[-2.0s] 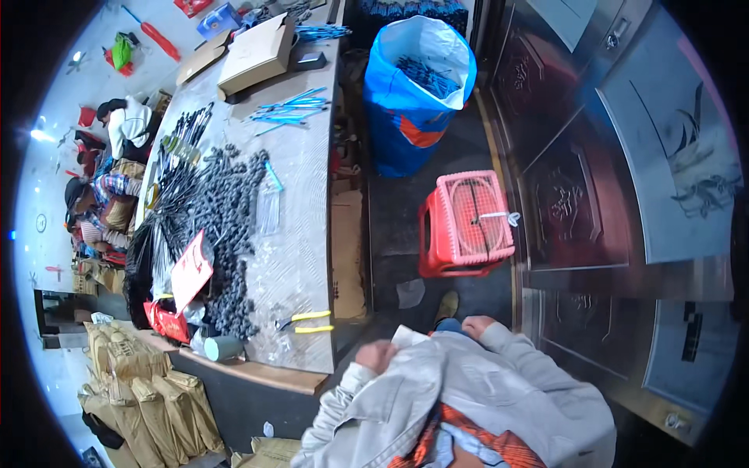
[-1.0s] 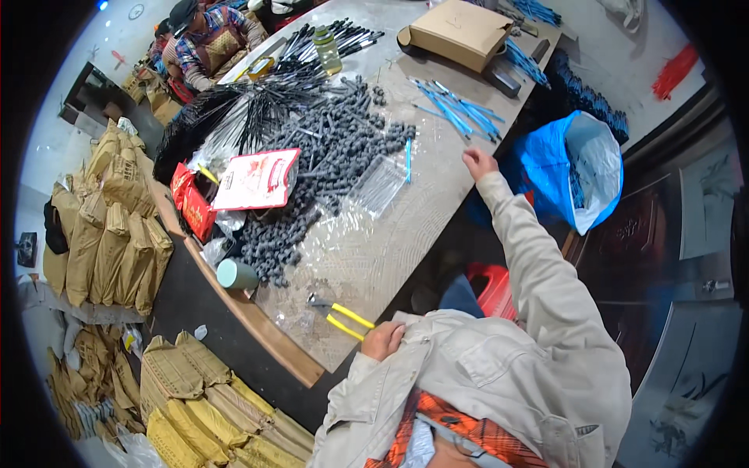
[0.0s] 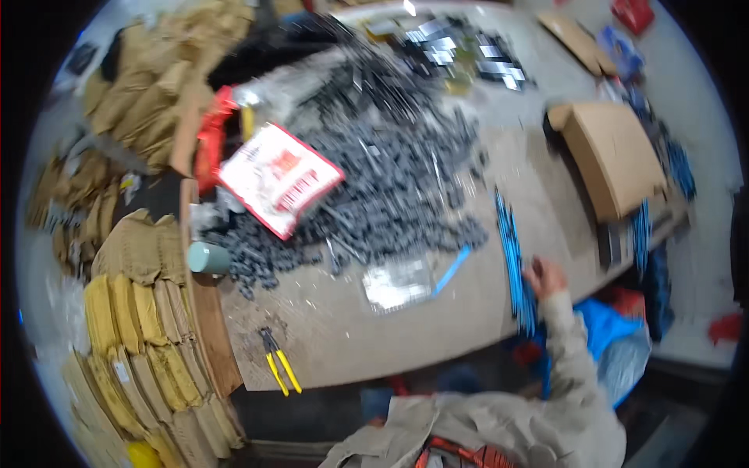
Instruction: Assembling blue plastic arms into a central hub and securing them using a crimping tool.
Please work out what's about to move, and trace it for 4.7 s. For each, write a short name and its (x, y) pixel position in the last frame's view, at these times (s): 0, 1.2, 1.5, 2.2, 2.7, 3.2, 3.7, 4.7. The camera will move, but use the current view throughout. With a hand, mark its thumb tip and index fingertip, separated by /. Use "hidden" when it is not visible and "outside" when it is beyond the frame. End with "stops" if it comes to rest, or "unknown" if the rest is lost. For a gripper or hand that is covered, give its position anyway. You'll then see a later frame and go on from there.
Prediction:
bundle of blue plastic arms: (513, 260) (513, 260) (513, 260) (400, 374) (402, 392) (434, 362) (407, 353) (416, 368)
left hand: (372, 411)/(367, 417) (410, 398)/(406, 396) (435, 395)/(435, 392) (401, 395)/(408, 388) (402, 395)/(405, 391) (447, 373)/(453, 368) (407, 390)/(410, 376) (434, 391)/(438, 379)
right hand: (523, 272)/(531, 261) (554, 278)/(556, 277) (574, 313)/(575, 308) (462, 366)/(465, 360) (522, 216)/(528, 217) (617, 323)/(619, 313) (457, 390)/(456, 387) (526, 348)/(535, 346)

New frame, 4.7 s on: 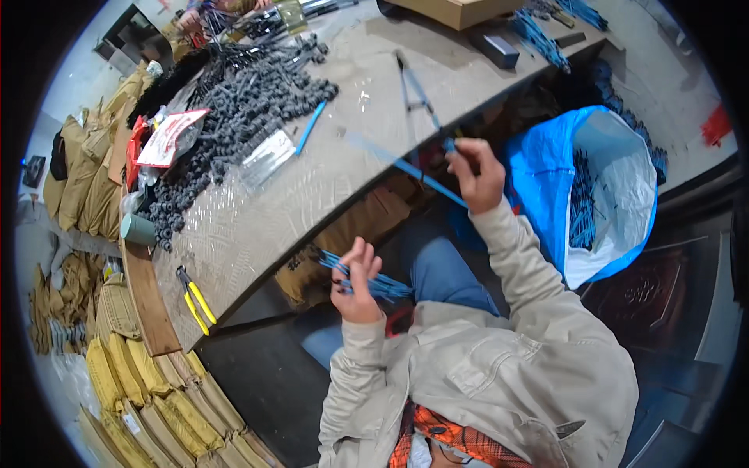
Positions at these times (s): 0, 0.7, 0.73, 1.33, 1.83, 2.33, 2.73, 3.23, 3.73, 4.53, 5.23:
bundle of blue plastic arms: (365, 278) (342, 265) (342, 263) (404, 259) (398, 267) (385, 252) (383, 260) (362, 274) (395, 272) (372, 261) (381, 279)
left hand: (354, 263)/(358, 249) (319, 251)/(319, 238) (317, 249)/(315, 236) (396, 244)/(405, 233) (411, 241)/(414, 233) (353, 246)/(362, 227) (366, 248)/(362, 233) (320, 246)/(325, 231) (386, 245)/(398, 239) (374, 253)/(373, 243) (367, 258)/(371, 242)
right hand: (451, 159)/(455, 147) (509, 185)/(502, 176) (558, 171)/(553, 162) (569, 204)/(571, 205) (635, 189)/(616, 169) (397, 253)/(382, 244) (399, 267)/(391, 254) (554, 172)/(549, 169) (581, 212)/(585, 208) (393, 267)/(409, 256) (416, 223)/(420, 223)

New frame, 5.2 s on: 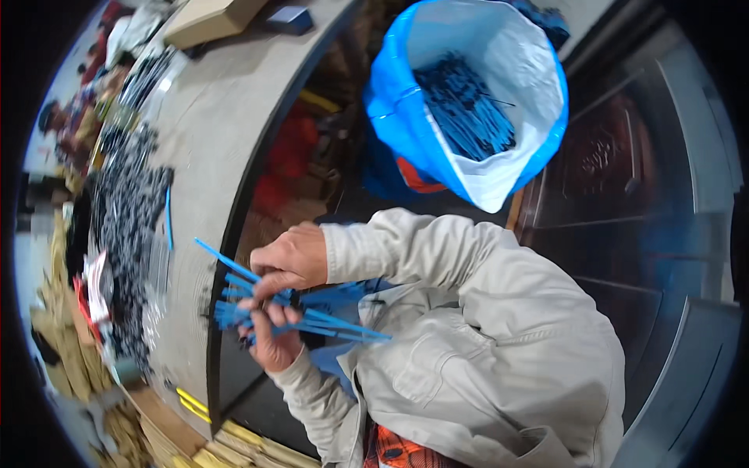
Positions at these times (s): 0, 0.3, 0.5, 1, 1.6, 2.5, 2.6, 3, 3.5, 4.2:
bundle of blue plastic arms: (293, 309) (268, 312) (259, 317) (285, 315) (292, 308) (253, 361) (258, 370) (238, 400) (258, 327) (260, 325)
left hand: (248, 313)/(245, 297) (192, 347)/(187, 325) (181, 349)/(178, 335) (210, 333)/(210, 319) (229, 329)/(232, 309) (224, 353)/(218, 335) (226, 368)/(218, 352) (232, 396)/(221, 385) (284, 325)/(273, 315) (284, 314)/(275, 305)
right hand: (263, 262)/(270, 257) (444, 57)/(442, 66) (437, 119)/(442, 123) (438, 124)/(448, 117) (456, 113)/(462, 116) (300, 331)/(303, 334) (290, 338)/(294, 342) (250, 328)/(243, 332) (261, 336)/(250, 335) (262, 307)/(242, 302)

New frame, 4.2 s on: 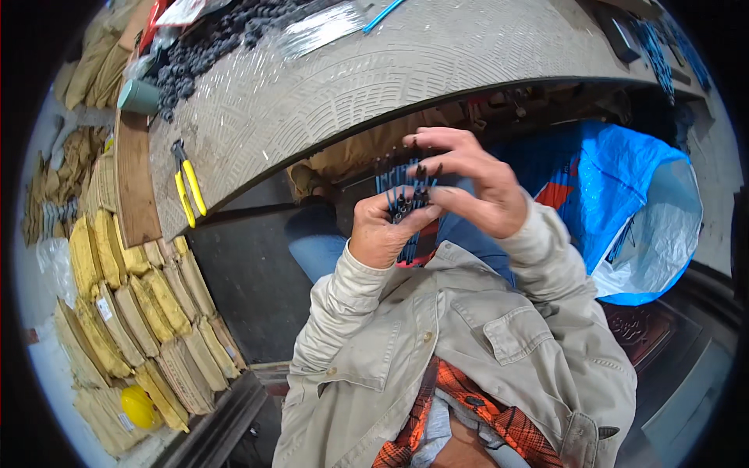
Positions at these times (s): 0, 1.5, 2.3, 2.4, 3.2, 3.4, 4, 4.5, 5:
bundle of blue plastic arms: (407, 201) (451, 221) (459, 228) (455, 223) (322, 224) (290, 223) (311, 172) (312, 180) (333, 355)
left hand: (433, 213)/(432, 196) (448, 211)/(448, 187) (449, 197)/(452, 183) (449, 191)/(454, 178) (296, 214)/(294, 192) (279, 226)/(272, 203) (374, 221)/(384, 159) (359, 193)/(365, 126) (379, 414)/(393, 389)
right hand: (449, 195)/(435, 169) (596, 190)/(593, 187) (686, 286)/(691, 289) (695, 294)/(699, 290) (386, 208)/(384, 203) (358, 212)/(363, 207) (429, 51)/(308, 100) (409, 193)/(335, 236) (403, 128)/(292, 205)

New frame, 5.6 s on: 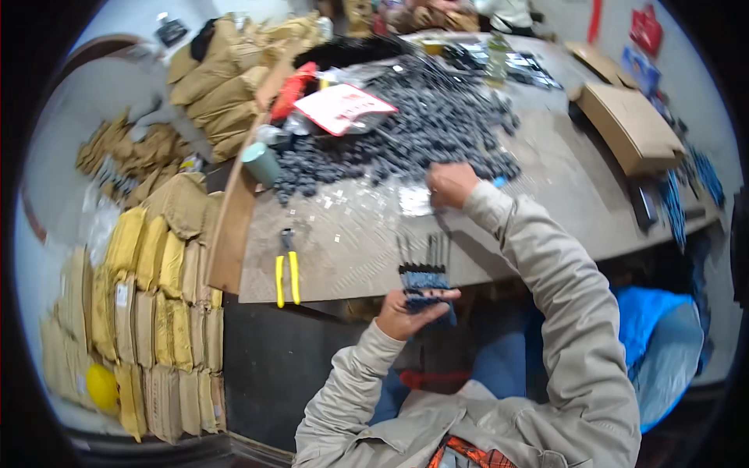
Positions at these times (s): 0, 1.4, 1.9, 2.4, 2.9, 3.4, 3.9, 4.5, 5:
thin metal wire: hidden (447, 276) (442, 274) (442, 274) (431, 275) (428, 278) (421, 276) stops
left hand: (443, 312)/(449, 293) (435, 297)/(440, 281) (436, 297)/(441, 282) (440, 297)/(445, 282) (442, 299)/(447, 284) (436, 297)/(438, 287) (427, 293)/(426, 294) (421, 295)/(415, 288) (431, 298)/(426, 299)
right hand: (434, 193)/(435, 187) (480, 281)/(468, 272) (474, 281)/(460, 270) (477, 279)/(463, 269) (465, 286)/(456, 274) (461, 283)/(451, 275) (455, 282)/(450, 276) stops

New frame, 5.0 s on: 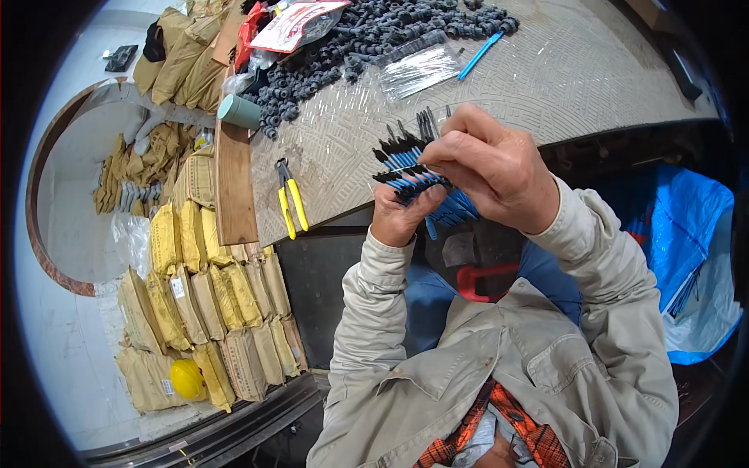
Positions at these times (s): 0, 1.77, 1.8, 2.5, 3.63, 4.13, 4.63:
bundle of blue plastic arms: (419, 175) (423, 171) (432, 169) (434, 154) (431, 168) stops
thin metal wire: (404, 168) (408, 183) (422, 176) hidden hidden (421, 171) (420, 172)
left hand: (439, 190)/(434, 192) (457, 187)/(459, 167) (457, 190)/(460, 170) (466, 187)/(470, 169) (463, 183)/(467, 170) (457, 187)/(463, 173) (456, 188)/(460, 171)
right hand: (447, 165)/(437, 161) (434, 119)/(406, 103) (435, 137)/(405, 125) (419, 32)/(418, 32) (433, 52)/(429, 54) (478, 121)/(462, 118) (465, 117)/(454, 117)

